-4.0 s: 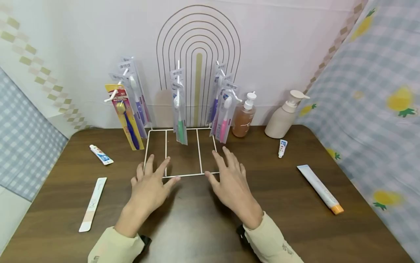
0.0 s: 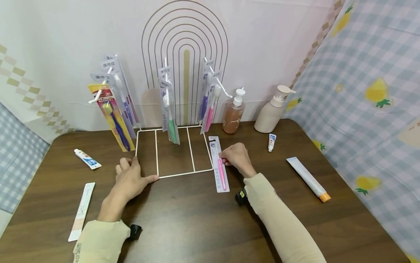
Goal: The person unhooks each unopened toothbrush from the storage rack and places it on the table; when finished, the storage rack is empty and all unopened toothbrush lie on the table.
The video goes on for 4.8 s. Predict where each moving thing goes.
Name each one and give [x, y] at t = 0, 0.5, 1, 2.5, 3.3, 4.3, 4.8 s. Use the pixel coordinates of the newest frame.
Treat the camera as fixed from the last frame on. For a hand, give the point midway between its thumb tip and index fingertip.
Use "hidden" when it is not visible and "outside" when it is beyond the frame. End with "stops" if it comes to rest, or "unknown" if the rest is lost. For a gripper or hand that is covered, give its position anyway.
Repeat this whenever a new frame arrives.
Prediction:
packaged pink toothbrush: [211, 105] [211, 105] [211, 105] [222, 111] [228, 142] [229, 160] [229, 161]
right hand: [222, 156] [222, 141] [216, 110] [226, 114] [231, 138] [231, 155] [231, 156]

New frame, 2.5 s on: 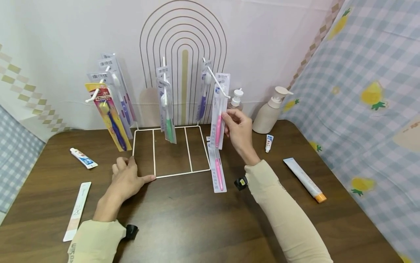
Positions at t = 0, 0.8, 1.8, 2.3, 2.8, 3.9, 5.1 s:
packaged pink toothbrush: [220, 112] [226, 142] [226, 160] stops
packaged purple toothbrush: [204, 92] [204, 92] [204, 92] [204, 92] [204, 92] [204, 92] [218, 95]
right hand: [224, 114] [229, 138] [228, 155] [229, 156] [230, 158] [215, 111] [220, 100]

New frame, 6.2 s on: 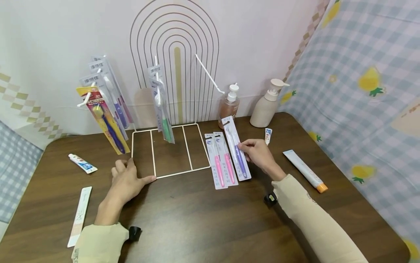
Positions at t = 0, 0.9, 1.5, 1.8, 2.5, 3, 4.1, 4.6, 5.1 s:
packaged purple toothbrush: [236, 148] [237, 158] [237, 157] [237, 157] [237, 158] [237, 158] [234, 154] stops
packaged green toothbrush: [163, 111] [163, 111] [163, 111] [163, 111] [163, 111] [163, 111] [163, 111] [165, 110] [180, 116]
right hand: [240, 147] [239, 155] [240, 155] [240, 155] [240, 155] [241, 155] [173, 122] [167, 118] [184, 124]

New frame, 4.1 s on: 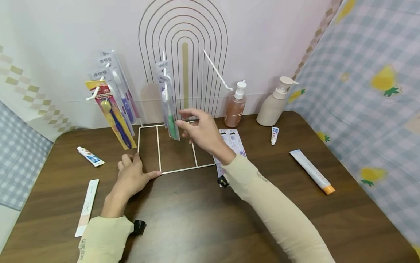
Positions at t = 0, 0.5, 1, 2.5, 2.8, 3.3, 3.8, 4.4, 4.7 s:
packaged green toothbrush: [170, 108] [172, 107] [187, 113] [254, 151] [252, 152] stops
right hand: [179, 118] [174, 114] [190, 121] [257, 146] stops

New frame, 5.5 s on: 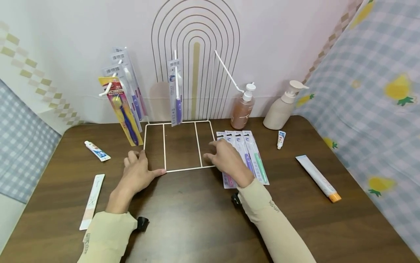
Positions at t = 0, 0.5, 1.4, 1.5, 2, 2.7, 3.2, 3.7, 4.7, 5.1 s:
packaged purple toothbrush: [177, 93] [177, 93] [177, 92] [176, 94] [187, 93] [231, 141] [269, 152] [270, 155] stops
right hand: [208, 150] [188, 127] [179, 104] [179, 105] [188, 107] [235, 139] [271, 147] [271, 151] stops

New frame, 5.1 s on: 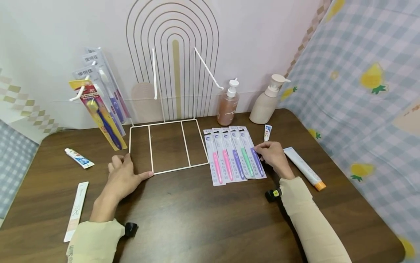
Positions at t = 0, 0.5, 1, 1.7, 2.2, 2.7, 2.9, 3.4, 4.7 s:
packaged purple toothbrush: [252, 152] [238, 154] stops
blue toothbrush in yellow package: [99, 115] [99, 115] [99, 115] [99, 115] [101, 116] [113, 118] [133, 126] [139, 159] [123, 166]
left hand: [141, 163] [143, 162] [141, 161] [112, 140] [111, 138] [121, 140] [134, 147] [138, 169] [123, 179]
right hand: [256, 148] [225, 145] [202, 158] stops

